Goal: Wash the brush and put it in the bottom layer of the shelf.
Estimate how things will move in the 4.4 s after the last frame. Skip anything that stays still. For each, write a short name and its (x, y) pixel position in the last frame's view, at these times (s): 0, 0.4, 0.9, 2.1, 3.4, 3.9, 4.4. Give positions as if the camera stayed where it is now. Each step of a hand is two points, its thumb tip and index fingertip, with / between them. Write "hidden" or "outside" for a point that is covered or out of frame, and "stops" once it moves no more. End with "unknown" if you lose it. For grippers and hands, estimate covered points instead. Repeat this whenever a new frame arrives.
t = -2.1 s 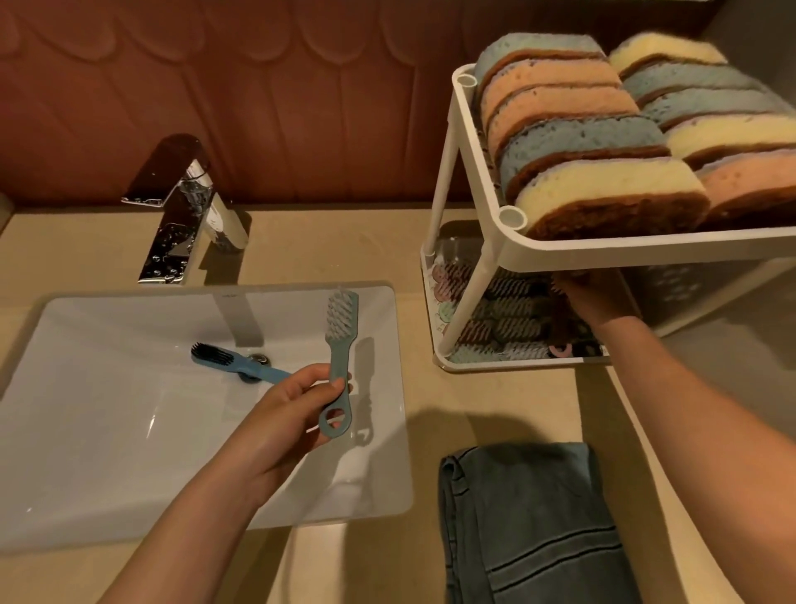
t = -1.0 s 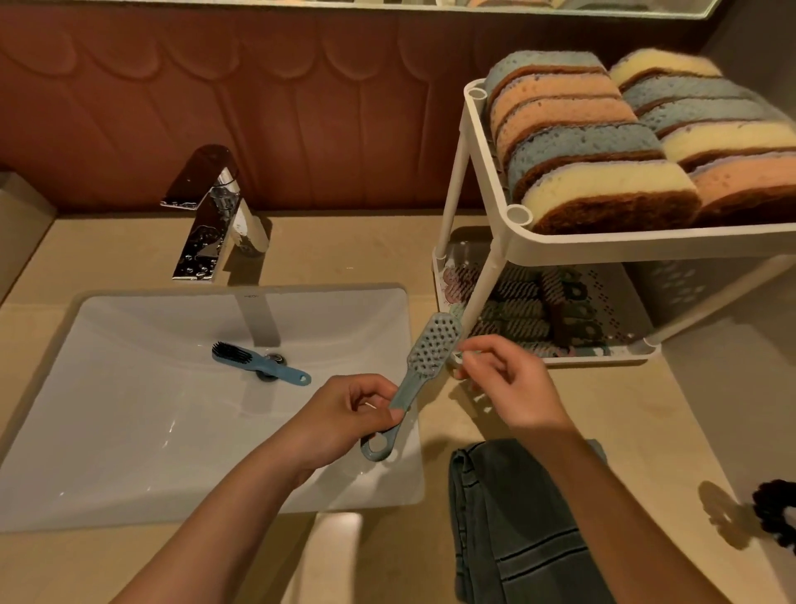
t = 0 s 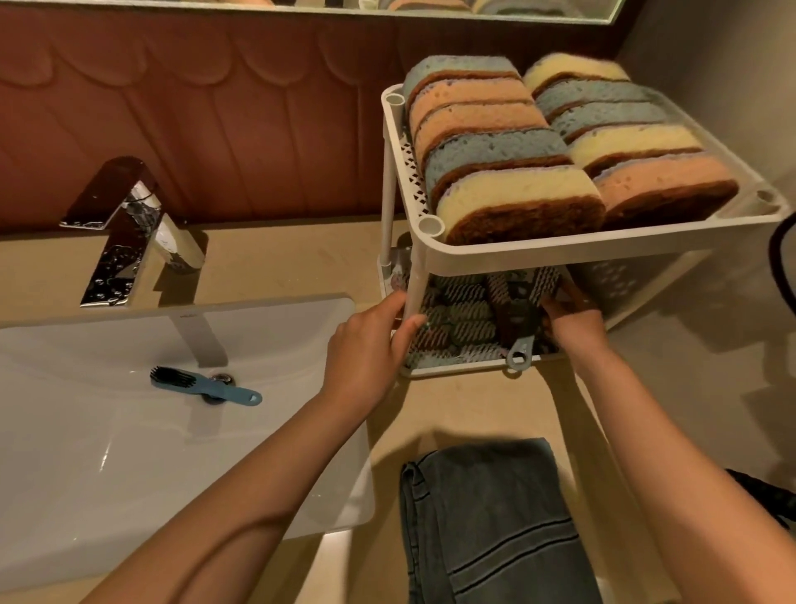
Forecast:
grey-blue brush with white bristles: (532, 324) (521, 303) (519, 308) (507, 311) stops
blue brush with black bristles: (205, 386) (205, 386) (205, 386) (205, 386) (186, 383) (167, 399) (147, 403)
left hand: (424, 310)/(421, 296) (426, 311)/(420, 300) (424, 312)/(421, 298) (359, 381)/(363, 378) (84, 444)/(96, 448) (89, 457)/(106, 454) (124, 447)/(143, 430)
right hand: (540, 292)/(549, 273) (525, 280)/(524, 267) (495, 322)/(518, 291) (485, 336)/(480, 334) (196, 388)/(200, 374) (165, 408)/(186, 392) (146, 411)/(148, 416)

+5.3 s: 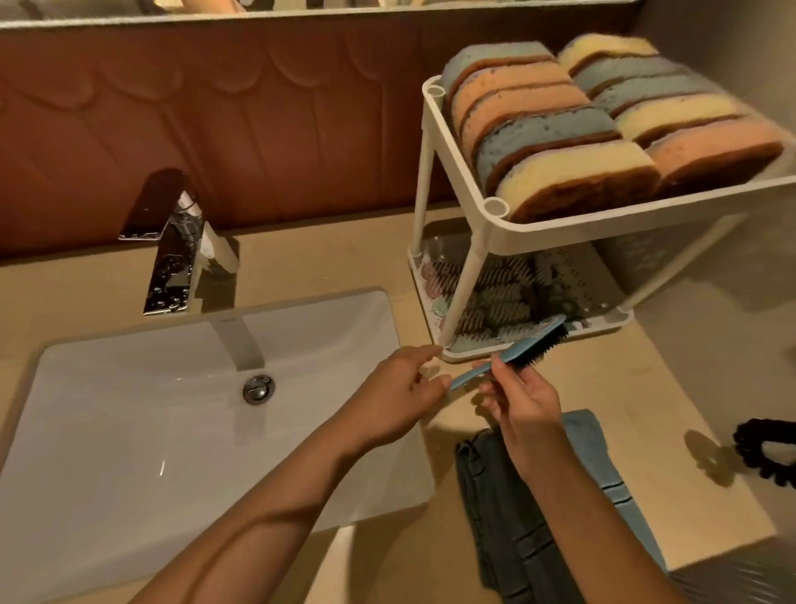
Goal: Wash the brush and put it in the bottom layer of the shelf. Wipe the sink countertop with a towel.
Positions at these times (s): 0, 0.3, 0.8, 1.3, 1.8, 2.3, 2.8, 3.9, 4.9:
blue brush with black bristles: (510, 355) (562, 315) (568, 297) (561, 295) (561, 292) (566, 285) stops
folded blue striped towel: (553, 511) (553, 511) (553, 511) (553, 511) (553, 511) (553, 511) (542, 506) (481, 433) (346, 592)
left hand: (452, 369)/(451, 340) (488, 307)/(473, 280) (473, 299)/(459, 292) (473, 299)/(458, 294) (475, 298)/(456, 294) (467, 333)/(448, 318) (554, 513)/(527, 470) (479, 414)/(459, 364) (283, 603)/(284, 530)
right hand: (492, 359)/(482, 358) (559, 306)/(550, 315) (558, 277)/(568, 273) (559, 283)/(567, 269) (555, 282)/(573, 272) (574, 392)/(570, 369) (575, 473)/(580, 438) (480, 410)/(496, 375) (305, 573)/(347, 520)

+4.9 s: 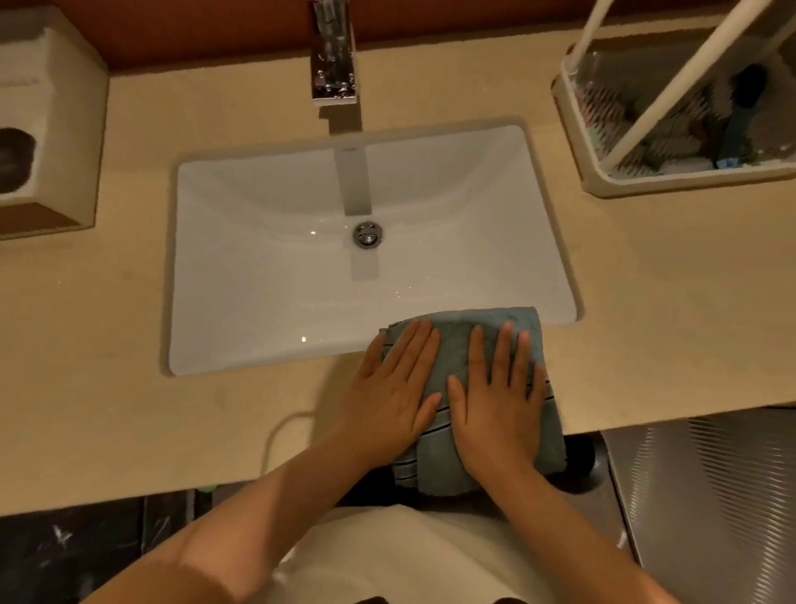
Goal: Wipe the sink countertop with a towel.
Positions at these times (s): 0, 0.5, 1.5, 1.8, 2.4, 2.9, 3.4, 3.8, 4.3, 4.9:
folded blue striped towel: (466, 399) (324, 415) (103, 449) outside outside outside (18, 337) (125, 348) (136, 352) (187, 263)
left hand: (434, 388)/(424, 337) (278, 412)/(259, 356) (45, 453)/(6, 410) outside outside outside outside (100, 334)/(76, 311) (103, 321)/(89, 280) (162, 228)/(144, 187)
right hand: (457, 365)/(484, 333) (329, 422)/(319, 353) (82, 486)/(84, 434) outside outside outside outside (109, 374)/(70, 303) (144, 285)/(161, 280) (194, 179)/(186, 175)

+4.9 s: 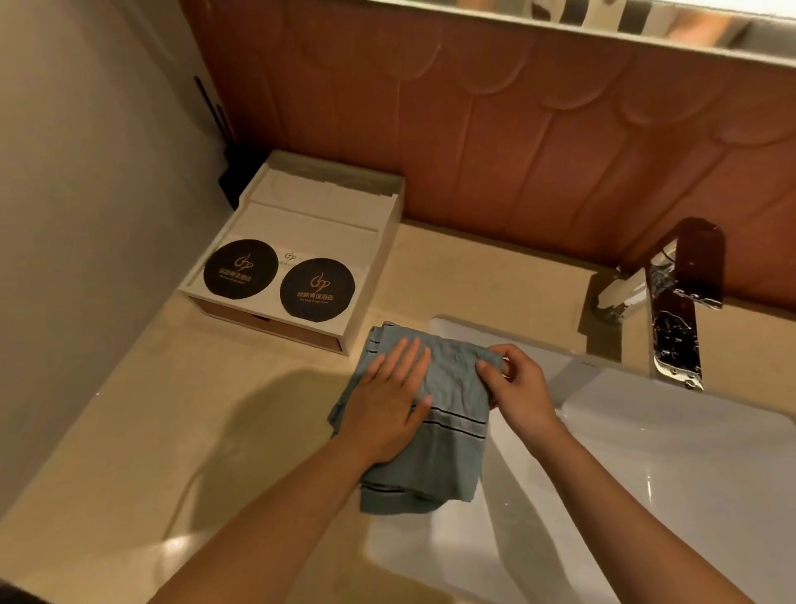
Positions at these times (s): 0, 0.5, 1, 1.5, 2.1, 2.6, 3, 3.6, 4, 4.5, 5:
folded blue striped towel: (418, 416) (439, 331) (452, 286) (449, 281) (506, 295) (517, 314) (532, 336) (677, 379) (707, 372) (694, 350) (691, 342)
left hand: (431, 393)/(427, 344) (445, 305)/(438, 268) (454, 251)/(448, 225) (438, 235)/(430, 227) (492, 250)/(491, 241) (516, 278)/(515, 263) (536, 336)/(530, 301) (703, 419)/(661, 371) (742, 368)/(679, 333) (721, 320)/(677, 285) (716, 308)/(677, 279)
right hand: (479, 361)/(479, 360) (487, 289)/(499, 260) (505, 246)/(502, 237) (447, 245)/(456, 224) (508, 271)/(517, 240) (522, 293)/(555, 267) (533, 336)/(559, 309) (691, 376)/(696, 349) (738, 370)/(723, 332) (707, 319)/(709, 291) (700, 317)/(698, 297)

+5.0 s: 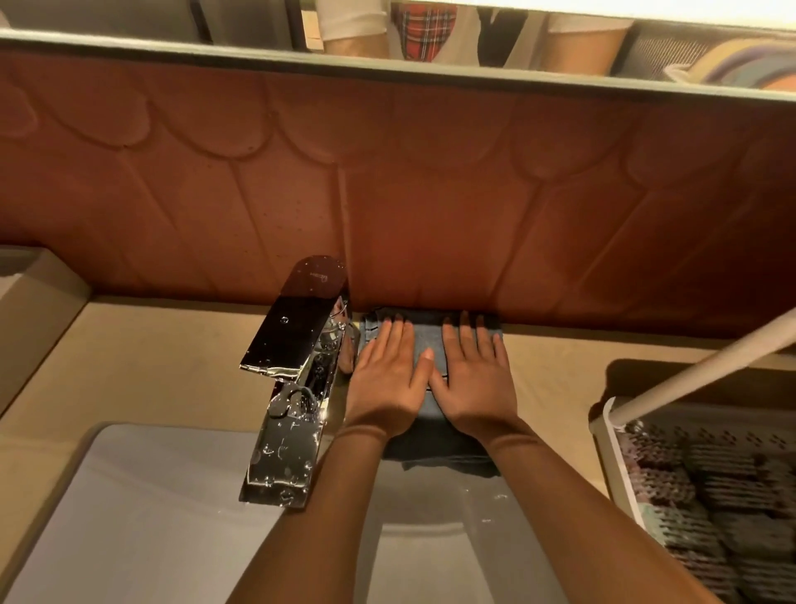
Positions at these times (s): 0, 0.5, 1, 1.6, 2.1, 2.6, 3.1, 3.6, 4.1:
folded blue striped towel: (429, 390) (501, 426) (508, 469) (524, 548) outside outside outside outside outside
left hand: (429, 349)/(408, 316) (498, 389)/(475, 353) (442, 477)/(414, 460) (496, 538)/(483, 496) outside/(473, 552) outside outside outside outside
right hand: (426, 360)/(446, 329) (505, 409)/(525, 352) (511, 458)/(541, 396) (524, 531)/(548, 452) (534, 602)/(554, 508) outside outside outside outside

